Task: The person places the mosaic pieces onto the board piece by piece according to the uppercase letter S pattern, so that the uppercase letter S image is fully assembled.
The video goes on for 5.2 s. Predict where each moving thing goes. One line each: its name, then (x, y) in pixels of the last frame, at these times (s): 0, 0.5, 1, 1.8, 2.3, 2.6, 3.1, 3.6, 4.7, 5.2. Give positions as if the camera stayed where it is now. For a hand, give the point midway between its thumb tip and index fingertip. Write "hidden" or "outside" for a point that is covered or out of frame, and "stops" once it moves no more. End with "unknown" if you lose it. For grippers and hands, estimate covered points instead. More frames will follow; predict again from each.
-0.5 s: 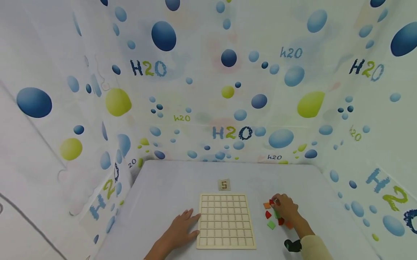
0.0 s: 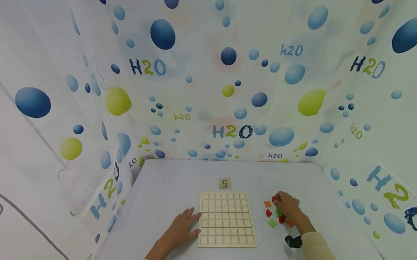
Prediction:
red quarter-circle mosaic piece: (275, 199) (267, 195) (243, 197) (232, 201) stops
orange square mosaic piece: (268, 204) (268, 204) (268, 204) (268, 204) (268, 204) (268, 204) (268, 204) (266, 202) (236, 194) (226, 201)
right hand: (270, 200) (261, 196) (236, 199) (226, 203) (225, 204) (242, 200) (262, 203) (261, 202) (229, 197) (219, 202)

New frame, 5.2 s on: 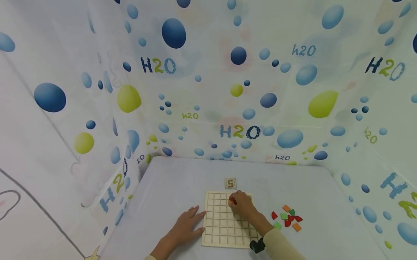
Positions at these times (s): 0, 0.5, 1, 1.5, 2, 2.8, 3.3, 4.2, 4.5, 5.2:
red quarter-circle mosaic piece: (274, 215) (274, 215) (274, 215) (274, 215) (274, 214) (273, 213) (270, 210) (245, 201) (232, 201) (224, 202)
right hand: (224, 202) (222, 204) (223, 203) (229, 202) (262, 209) (267, 214) (266, 212) (239, 202) (227, 201) (218, 203)

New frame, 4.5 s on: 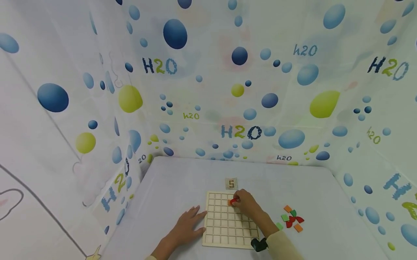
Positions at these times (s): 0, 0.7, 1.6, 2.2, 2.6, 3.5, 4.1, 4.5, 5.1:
red quarter-circle mosaic piece: (233, 201) (225, 203) stops
orange square mosaic piece: (288, 209) (288, 209) (288, 209) (288, 209) (288, 208) (276, 205) (239, 199) (226, 206) (225, 209)
right hand: (228, 201) (219, 203) (239, 203) (284, 206) (284, 208) (269, 205) (232, 202) (220, 209) (218, 210)

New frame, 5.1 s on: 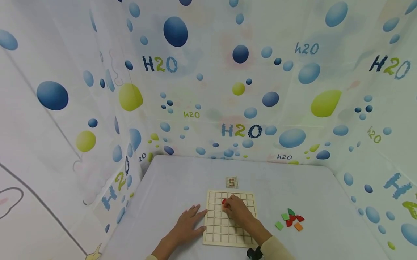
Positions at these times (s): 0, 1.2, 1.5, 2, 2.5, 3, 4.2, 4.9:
dark green quarter-circle mosaic piece: (291, 212) (291, 212) (291, 211) (289, 211) (290, 210) (283, 205) (279, 207) (248, 208)
right hand: (218, 209) (250, 211) (274, 211) (284, 213) (284, 211) (280, 209) (273, 207) (242, 209)

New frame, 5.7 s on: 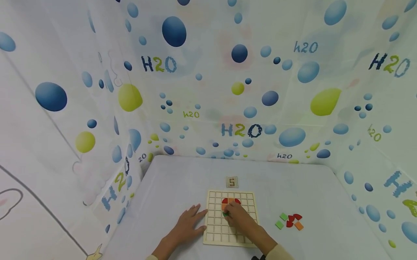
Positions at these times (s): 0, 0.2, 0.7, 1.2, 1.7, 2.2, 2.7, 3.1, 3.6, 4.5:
orange square mosaic piece: (299, 226) (299, 226) (299, 226) (299, 226) (299, 226) (299, 226) (299, 226) (300, 224) (293, 217) (232, 213)
right hand: (220, 216) (219, 216) (218, 215) (220, 214) (222, 215) (255, 212) (293, 224) (294, 225) (286, 218) (225, 214)

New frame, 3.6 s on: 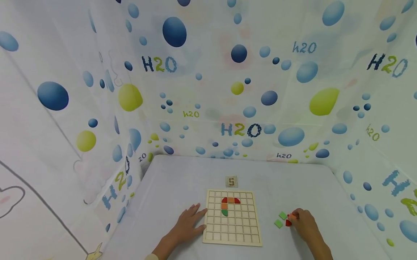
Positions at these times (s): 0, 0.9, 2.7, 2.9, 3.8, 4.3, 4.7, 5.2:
orange square mosaic piece: (293, 216) (232, 212) stops
red quarter-circle mosaic piece: (297, 216) (297, 216) (297, 216) (298, 216) (299, 215) (269, 206) (242, 214) (238, 213)
right hand: (286, 217) (225, 213) (290, 215) (290, 217) (292, 215) (262, 208) (235, 215) (230, 214)

